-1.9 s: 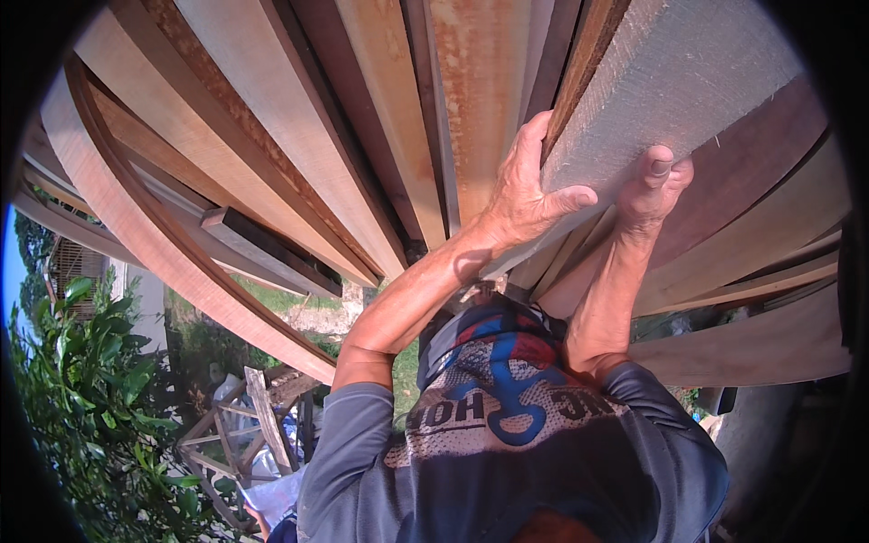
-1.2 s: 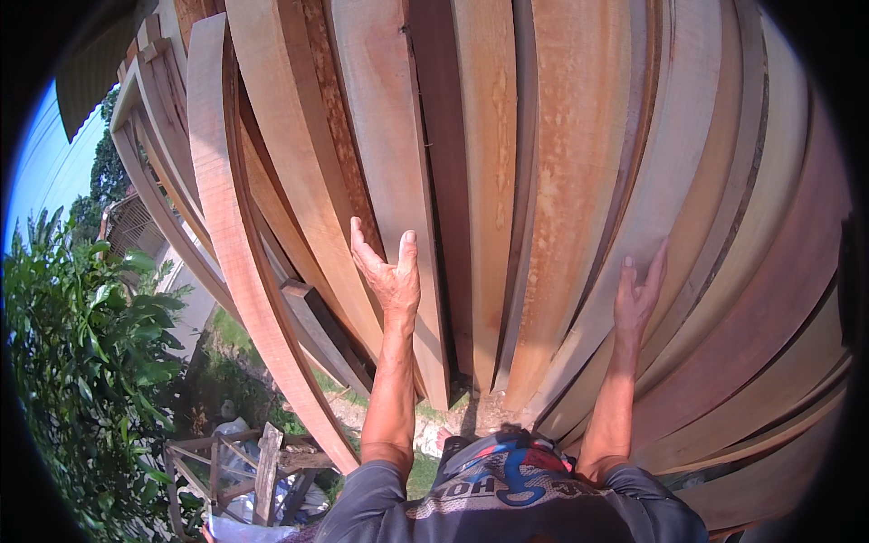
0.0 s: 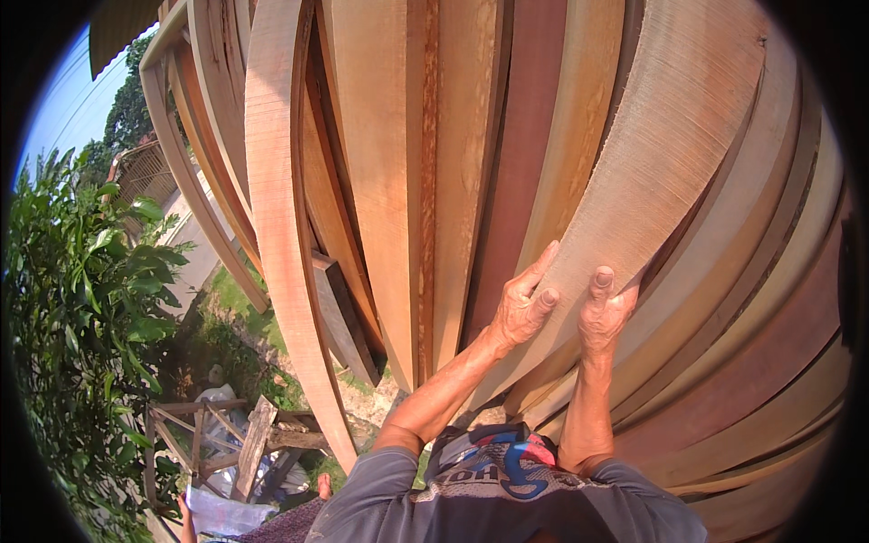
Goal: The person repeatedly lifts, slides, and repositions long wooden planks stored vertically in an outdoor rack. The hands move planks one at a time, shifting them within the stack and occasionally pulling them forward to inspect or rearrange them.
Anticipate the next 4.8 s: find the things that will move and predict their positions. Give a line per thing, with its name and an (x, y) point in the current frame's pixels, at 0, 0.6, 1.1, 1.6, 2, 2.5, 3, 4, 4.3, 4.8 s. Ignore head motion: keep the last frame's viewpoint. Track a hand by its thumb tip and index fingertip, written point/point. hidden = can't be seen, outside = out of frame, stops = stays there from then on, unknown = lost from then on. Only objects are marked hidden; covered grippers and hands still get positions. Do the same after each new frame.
pale plank with a reddish knot: (652, 170) (583, 136) (542, 228) stops
wide tan plank: (373, 163) (373, 163) (399, 91) (400, 148) (428, 259) (482, 206) (508, 98) (387, 217) stops
bunch of shorter pink planks: (278, 231) (278, 231) (278, 231) (278, 231) (278, 231) (278, 231) (278, 231) (220, 249) (178, 314) (279, 288)
left hand: (554, 297)/(550, 252) (496, 246)/(472, 209) (378, 193)/(382, 220) (358, 247)/(384, 223) (366, 308)/(404, 263) (426, 276)/(455, 245) (410, 260)/(375, 227) (268, 342)/(273, 330) (148, 333)/(164, 303) (156, 182)/(179, 150)
right hand: (595, 270)/(627, 232) (555, 223)/(603, 198) (460, 222)/(497, 179) (385, 240)/(461, 176) (424, 308)/(519, 217) (492, 245)/(561, 193) (495, 206)/(567, 172) (501, 200)/(568, 171) (399, 265)/(440, 207) (322, 337)/(346, 243)

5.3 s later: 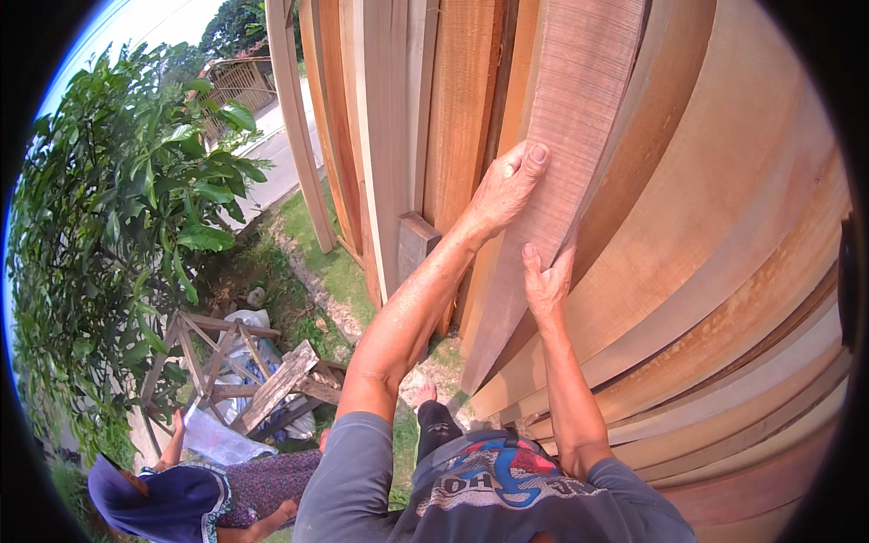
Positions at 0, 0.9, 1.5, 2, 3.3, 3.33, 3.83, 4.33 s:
bunch of shorter pink planks: (563, 163) (603, 137) (556, 209) (547, 209) (443, 151) stops
short dark wood block: (415, 251) (415, 251) (415, 265) (398, 270) (368, 287) stops
rough-sawn orange plank: (462, 115) (462, 115) (462, 115) (462, 115) (450, 155) (450, 169) (468, 233) (531, 135)
left hand: (545, 148)/(551, 154) (450, 205)/(438, 184) (448, 259)/(444, 241) (411, 287)/(415, 270) (379, 298)/(372, 297) (379, 297)/(372, 297) (375, 292)/(370, 293) (388, 297)/(383, 297)
right hand: (525, 248)/(575, 222) (551, 235)/(601, 239) (558, 237)/(609, 249) (556, 238)/(608, 251) (521, 179)/(535, 172) (527, 189)/(540, 178) (550, 241)/(545, 225) (549, 212)/(573, 200)

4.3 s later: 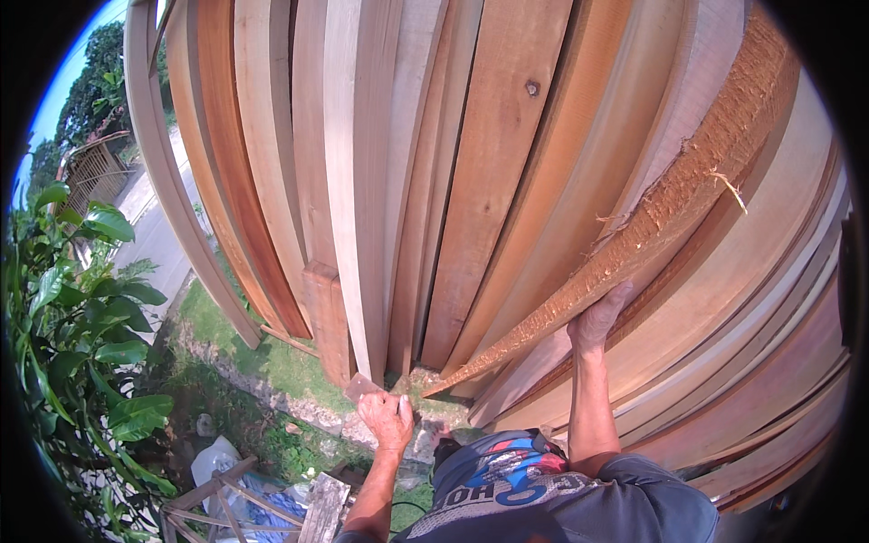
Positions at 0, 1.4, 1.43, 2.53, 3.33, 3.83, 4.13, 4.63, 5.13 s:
bunch of shorter pink planks: (672, 149) (672, 149) (672, 149) (672, 149) (634, 247) (616, 329) (611, 363) (748, 377) (800, 407)
short dark wood block: (373, 400) (399, 372) (399, 370) (418, 364) (410, 343) stops
rough-sawn orange plank: (652, 224) (709, 139) (712, 141) (567, 19) (654, 211) stops
left hand: (405, 401)/(399, 403) (440, 366)/(433, 363) (441, 366)/(433, 362) (448, 332)/(440, 312) (571, 268)/(548, 253) (527, 324)/(530, 285) (530, 315)/(540, 286) (655, 352)/(648, 315) (681, 461)/(681, 438)
right hand: (630, 281)/(611, 246) (618, 276)/(592, 281) (618, 277)/(593, 282) (472, 316)/(487, 285) (548, 394)/(547, 384) (493, 408)/(536, 371) (496, 404)/(539, 371) (573, 451)/(625, 427) (613, 509)/(646, 499)

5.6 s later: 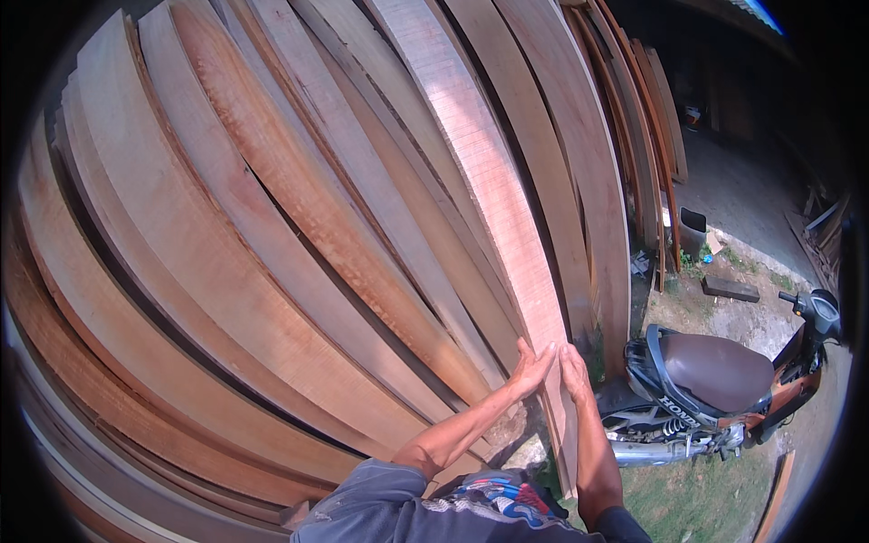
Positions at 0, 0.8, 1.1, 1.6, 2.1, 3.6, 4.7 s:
bunch of shorter pink planks: (513, 244) (485, 211) (399, 236) stops
smooth yellowish-tan plank: (149, 346) (149, 346) (149, 346) (149, 346) (149, 346) (118, 393) (182, 416)
left hand: (552, 346)/(524, 339) (365, 415)/(350, 401) (286, 427)/(271, 421) (251, 440)/(227, 437) (289, 398)/(259, 393) (237, 385)/(190, 399) (216, 443)/(181, 459)
right hand: (563, 347)/(558, 345) (538, 350)/(560, 333) (400, 387)/(404, 356) (307, 375)/(294, 349) (312, 376)/(297, 354) (316, 357)/(334, 318) (317, 360)/(335, 319)

